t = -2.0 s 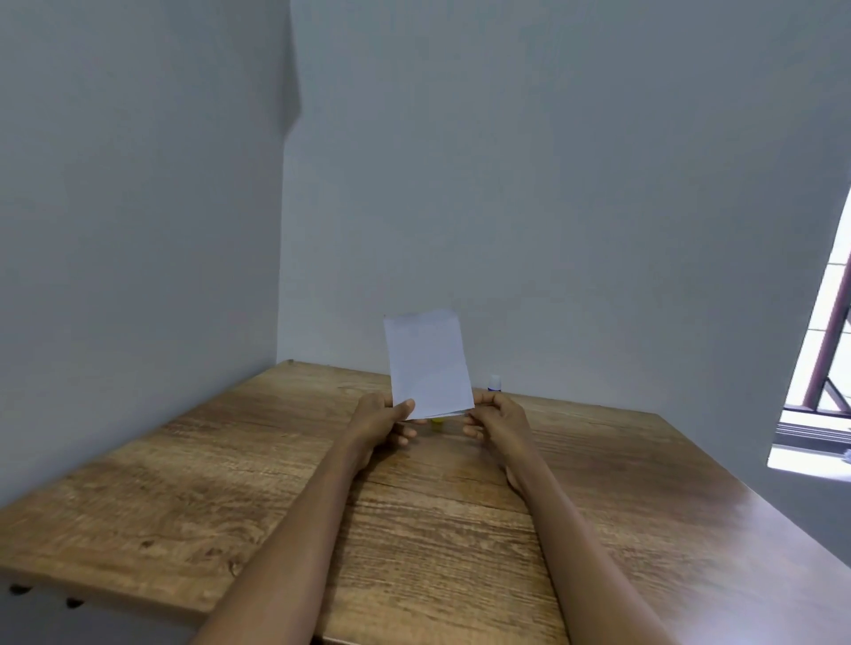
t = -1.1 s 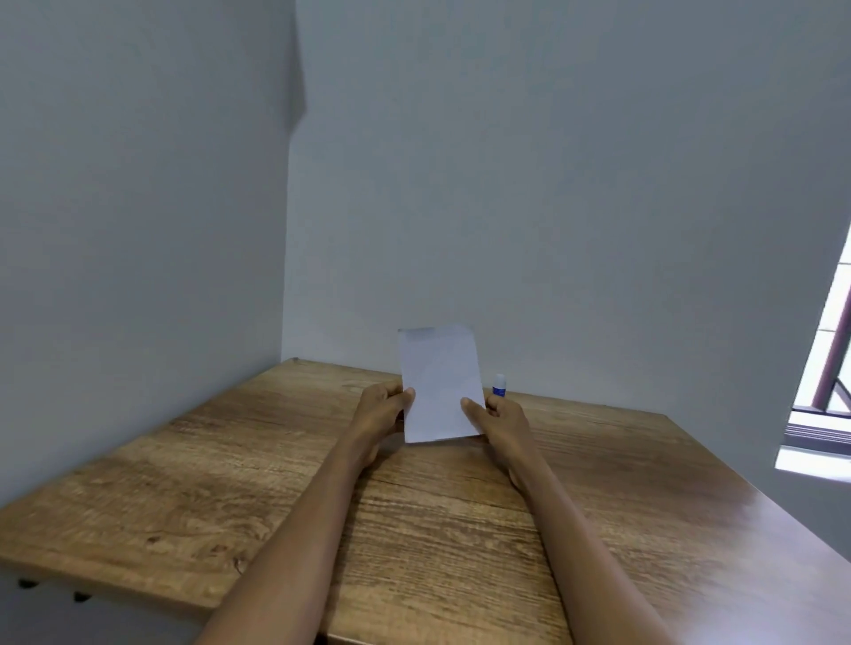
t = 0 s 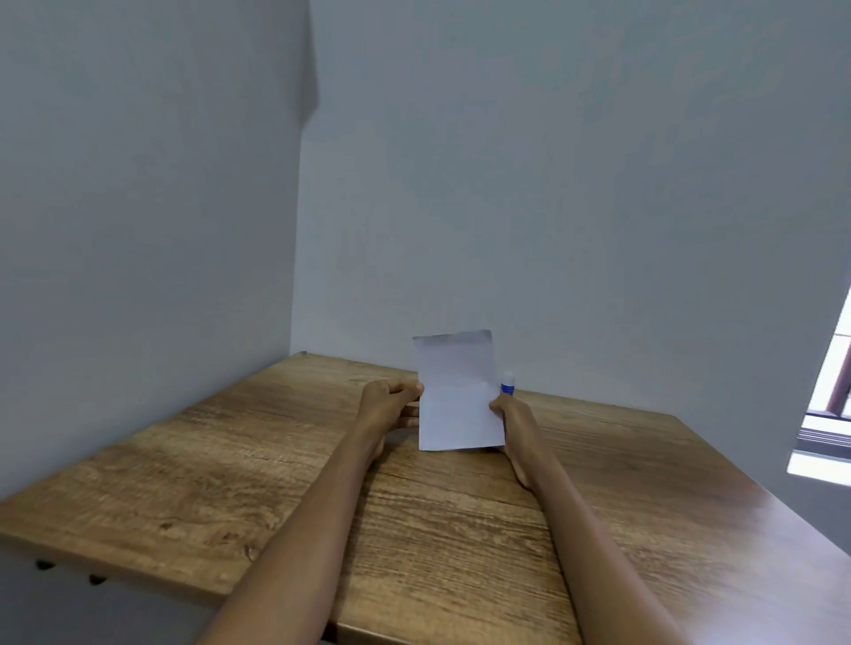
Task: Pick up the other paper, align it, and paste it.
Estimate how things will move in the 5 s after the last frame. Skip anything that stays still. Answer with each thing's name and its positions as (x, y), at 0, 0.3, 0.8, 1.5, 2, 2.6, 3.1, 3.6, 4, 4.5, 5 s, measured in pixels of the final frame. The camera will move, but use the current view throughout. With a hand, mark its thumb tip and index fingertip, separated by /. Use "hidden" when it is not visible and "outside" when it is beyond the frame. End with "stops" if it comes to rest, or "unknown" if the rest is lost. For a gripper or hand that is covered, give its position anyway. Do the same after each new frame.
white paper sheet: (459, 391) (454, 393) (452, 389) (446, 387) (467, 394) (455, 397) (479, 379) (472, 392) (456, 403) stops
white paper sheet: hidden hidden hidden hidden hidden hidden (414, 386) (421, 403) (418, 424) hidden hidden
left hand: (421, 388)/(428, 390) (418, 386)/(422, 388) (413, 381)/(420, 380) (421, 390)/(431, 384) (440, 385)/(452, 397) (423, 380)/(430, 387) (395, 382)/(399, 386) (405, 392)/(413, 392) (414, 389)/(417, 391) stops
right hand: (489, 406)/(473, 402) (484, 399)/(479, 409) (482, 402)/(479, 415) (476, 399)/(471, 412) (469, 404)/(462, 385) (457, 405)/(455, 395) (504, 389)/(488, 381) (499, 396)/(481, 391) (485, 398)/(480, 402) (481, 396)/(475, 396) (481, 395)/(477, 392)

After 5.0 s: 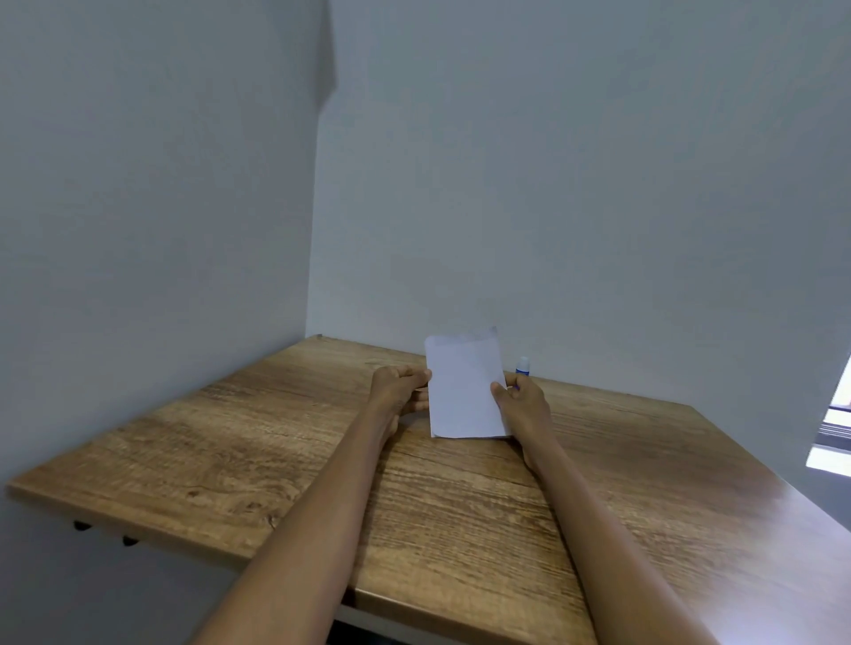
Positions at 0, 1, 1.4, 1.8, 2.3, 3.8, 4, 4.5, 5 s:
white paper sheet: (467, 386) (462, 375) (481, 362) (469, 327) (486, 326) (484, 346) (487, 352) (477, 355) (476, 319)
left hand: (431, 374)/(434, 374) (425, 365)/(431, 364) (455, 382)/(451, 383) (438, 376)/(438, 376) (455, 375)/(455, 377) (473, 396)/(469, 374) (471, 391)/(466, 389) (472, 392)/(466, 379) (444, 344)/(443, 351)
right hand: (495, 381)/(492, 378) (488, 385)/(488, 378) (509, 376)/(507, 378) (498, 367)/(500, 369) (475, 375)/(473, 384) (503, 366)/(508, 381) (520, 364)/(518, 370) (517, 365)/(516, 370) (507, 369)/(505, 371)

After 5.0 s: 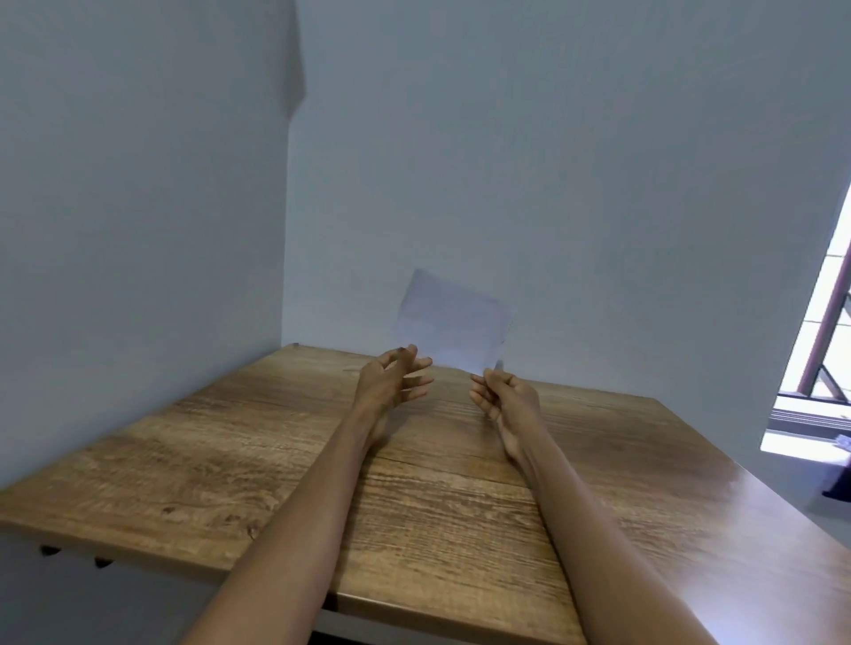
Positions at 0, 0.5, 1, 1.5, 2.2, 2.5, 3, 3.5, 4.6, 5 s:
white paper sheet: (451, 323) (433, 343) (438, 348) (446, 343) (449, 365) (462, 380) (458, 377) (472, 392) (453, 427) (453, 420)
left hand: (421, 348)/(420, 356) (447, 388)/(445, 400) (446, 395)/(444, 404) (432, 370)/(427, 386) (451, 397)/(444, 393) (458, 412)/(453, 399) (457, 409)/(450, 400) (464, 425)/(461, 402) (430, 376)/(421, 389) (417, 368)/(424, 379)
right hand: (483, 371)/(481, 373) (458, 374)/(469, 390) (448, 383)/(447, 390) (486, 374)/(487, 377) (481, 368)/(474, 387) (497, 366)/(485, 380) (475, 379)/(472, 383) (515, 357)/(497, 373) (489, 371)/(477, 394) (487, 379)/(477, 394)

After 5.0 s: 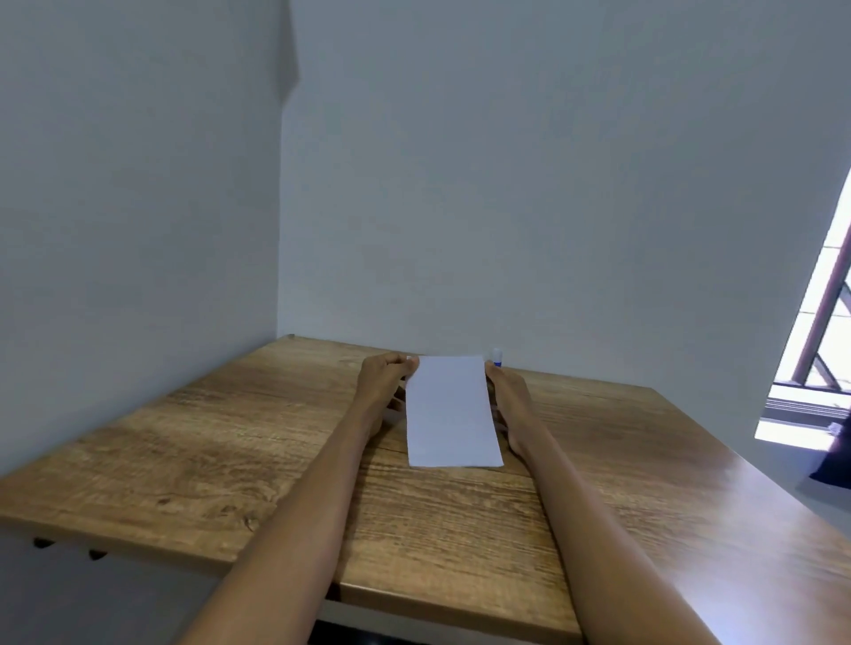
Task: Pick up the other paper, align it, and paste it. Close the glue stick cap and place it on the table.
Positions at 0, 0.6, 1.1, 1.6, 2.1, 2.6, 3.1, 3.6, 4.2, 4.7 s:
white paper sheet: (451, 410) (446, 400) (487, 386) (583, 416) (579, 423) (593, 427) stops
blue glue stick: (497, 360) (497, 360) (497, 360) (497, 360) (497, 360) (496, 374) (481, 361) (467, 356) stops
left hand: (415, 357)/(421, 369) (393, 350)/(407, 361) (459, 385)/(458, 383) (565, 410)/(551, 393) (535, 397)/(535, 399) (454, 372)/(456, 360) (481, 359)/(487, 366) (465, 340)/(479, 346) (466, 340)/(474, 340) (464, 345)/(472, 346)
right hand: (485, 368)/(475, 384) (468, 377)/(451, 389) (530, 360)/(516, 385) (617, 395)/(627, 407) (599, 386)/(606, 379) (478, 378)/(501, 372) (465, 374)/(457, 368) (459, 377)/(445, 380) (450, 373)/(449, 382) (446, 377)/(450, 381)

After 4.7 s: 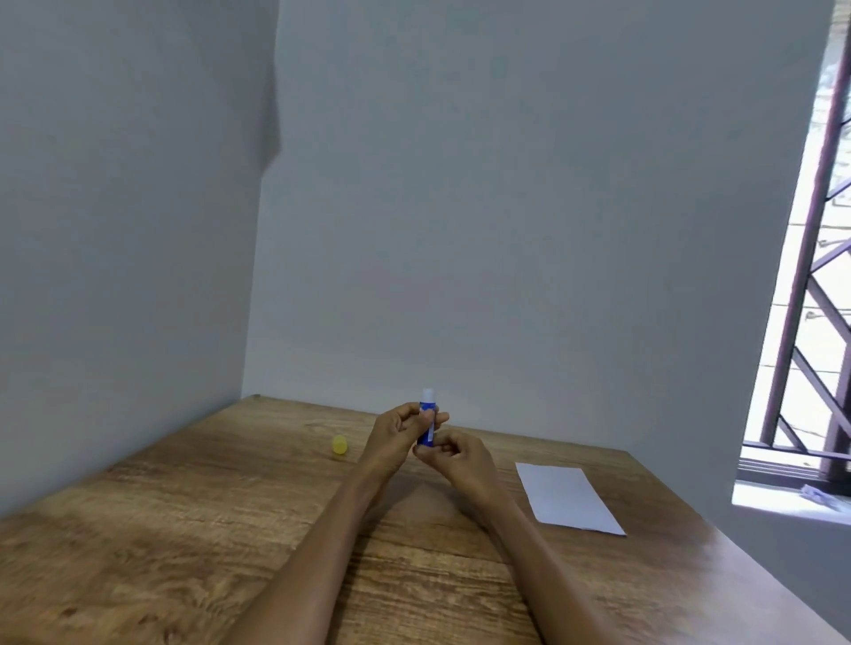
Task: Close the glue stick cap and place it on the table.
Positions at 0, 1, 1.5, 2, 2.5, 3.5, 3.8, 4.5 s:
blue glue stick: (427, 420) (427, 422) (429, 421) (429, 422) (427, 422) (331, 398) (335, 400) (365, 423)
yellow glue stick cap: (339, 446) (339, 446) (339, 446) (339, 446) (339, 446) (361, 426) (368, 420) (383, 408)
left hand: (432, 411)/(441, 411) (432, 413)/(441, 415) (439, 411)/(441, 408) (441, 416)/(443, 416) (441, 418)/(437, 418) (343, 396)/(335, 395) (348, 400)/(343, 400) (377, 425)/(375, 415)
right hand: (413, 445)/(417, 448) (417, 442)/(411, 450) (410, 441)/(417, 446) (419, 442)/(416, 454) (418, 444)/(421, 459) (344, 442)/(352, 434) (366, 423)/(376, 424) (388, 405)/(378, 404)

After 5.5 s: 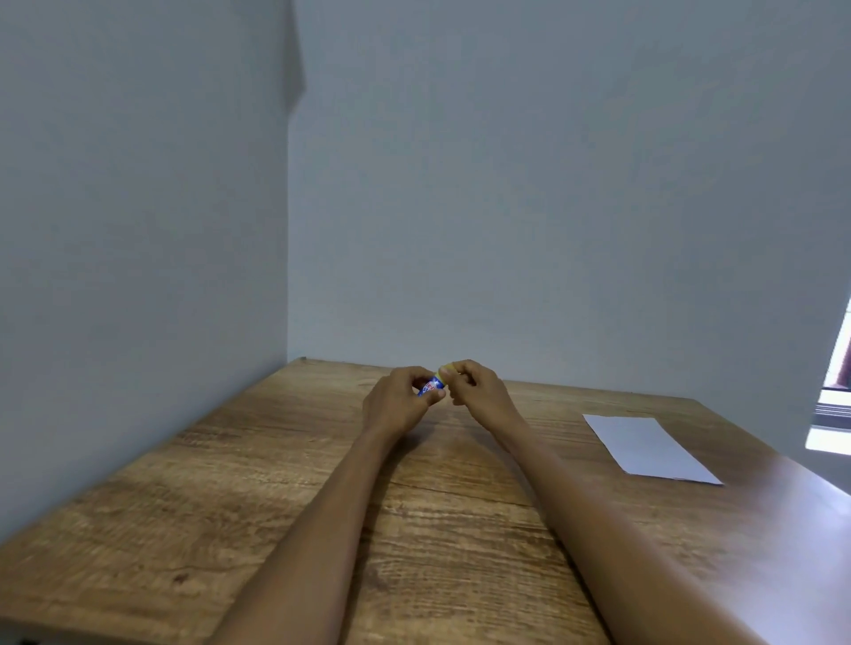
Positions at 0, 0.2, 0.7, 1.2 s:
blue glue stick: (431, 387) (434, 390) (529, 394) (532, 405)
yellow glue stick cap: (445, 374) (440, 361) (543, 365) (545, 377)
left hand: (443, 383)/(435, 374) (440, 377)/(438, 368) (526, 366)/(543, 383) (533, 368)/(560, 387)
right hand: (442, 368)/(440, 376) (441, 377)/(436, 372) (522, 397)/(526, 390) (526, 413)/(524, 400)

